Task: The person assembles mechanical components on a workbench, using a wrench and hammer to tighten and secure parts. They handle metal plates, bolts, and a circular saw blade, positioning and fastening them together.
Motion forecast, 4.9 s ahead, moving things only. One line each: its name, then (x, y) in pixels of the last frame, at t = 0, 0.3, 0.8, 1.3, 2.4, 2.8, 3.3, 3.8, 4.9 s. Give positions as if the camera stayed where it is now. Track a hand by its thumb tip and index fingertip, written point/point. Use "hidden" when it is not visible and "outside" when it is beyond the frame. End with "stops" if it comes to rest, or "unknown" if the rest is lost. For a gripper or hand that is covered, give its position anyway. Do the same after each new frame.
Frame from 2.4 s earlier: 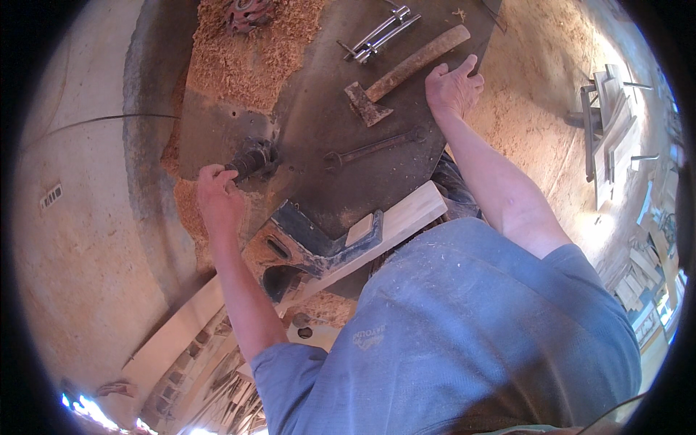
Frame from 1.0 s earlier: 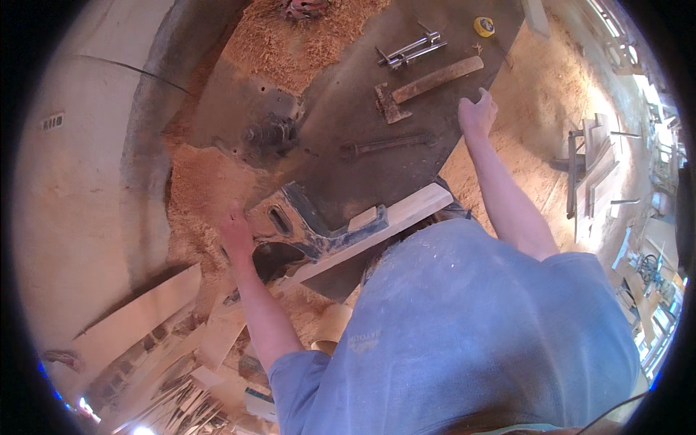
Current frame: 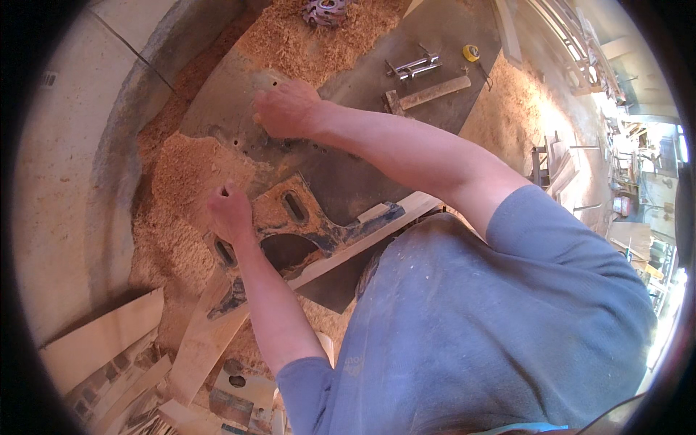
right hand: (267, 117)/(268, 113) (267, 125)/(273, 119) (266, 126)/(275, 119) (273, 126)/(279, 120) (271, 126)/(279, 119) (274, 125)/(280, 120) (272, 125)/(279, 118) (274, 125)/(279, 120) (278, 132)/(265, 113)

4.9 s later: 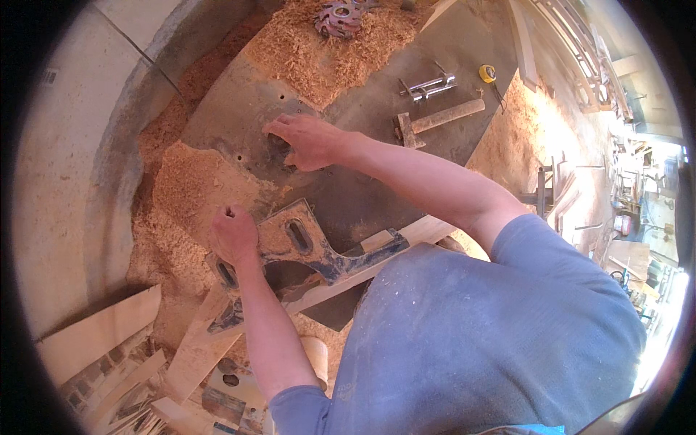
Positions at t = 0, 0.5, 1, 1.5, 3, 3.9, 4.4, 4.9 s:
dark open-ended wrench: hidden (391, 173) (391, 163) (322, 121) (324, 107) (322, 165) (321, 186) (351, 132)
wooden-handled hatchet hammer: (438, 119) (438, 119) (438, 119) (438, 119) (438, 119) (434, 132) (417, 201) (449, 104)
left hand: (235, 208)/(234, 214) (232, 209)/(229, 214) (264, 178)/(244, 167) (302, 142)/(284, 134) (289, 155)/(276, 139) (277, 146)/(288, 146) (282, 147)/(294, 150) (293, 135)/(303, 128)
right hand: (285, 152)/(272, 131) (367, 165)/(356, 150) (392, 171)/(386, 162) (331, 145)/(325, 135) (364, 80)/(353, 80) (443, 141)/(432, 124) (424, 205)/(418, 193) (442, 121)/(445, 116)

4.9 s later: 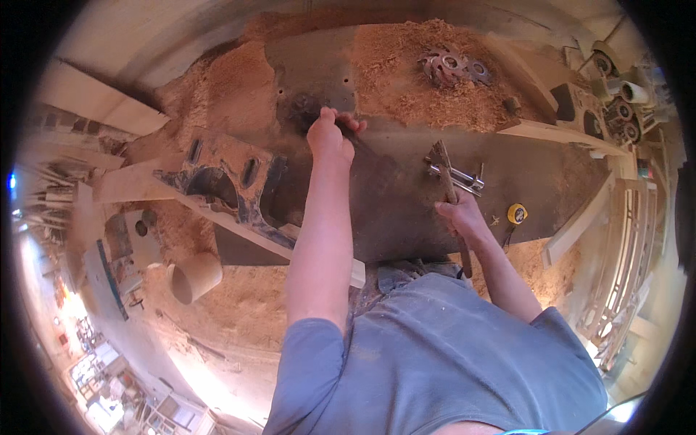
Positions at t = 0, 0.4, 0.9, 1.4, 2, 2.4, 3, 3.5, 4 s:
dark open-ended wrench: (360, 146) (361, 98) (353, 68) (358, 106) (345, 170) (367, 118) (355, 84) (351, 129) (307, 186)
wooden-handled hatchet hammer: (451, 198) (467, 181) (483, 168) (544, 51) (440, 164) (474, 157) (457, 157) (540, 70) (417, 201)
left hand: (324, 110)/(334, 112) (317, 96)/(327, 88) (311, 91)/(316, 81) (316, 98)/(318, 96) (318, 136)/(329, 141) (318, 106)/(327, 102) (311, 93)/(316, 86) (307, 104)/(316, 103) (275, 149)/(285, 155)
right hand: (436, 206)/(443, 206) (454, 194)/(462, 192) (462, 164)/(466, 165) (524, 32)/(525, 43) (435, 187)/(436, 182) (461, 166)/(468, 166) (452, 177)/(457, 175) (520, 64)/(518, 74) (421, 223)/(418, 208)

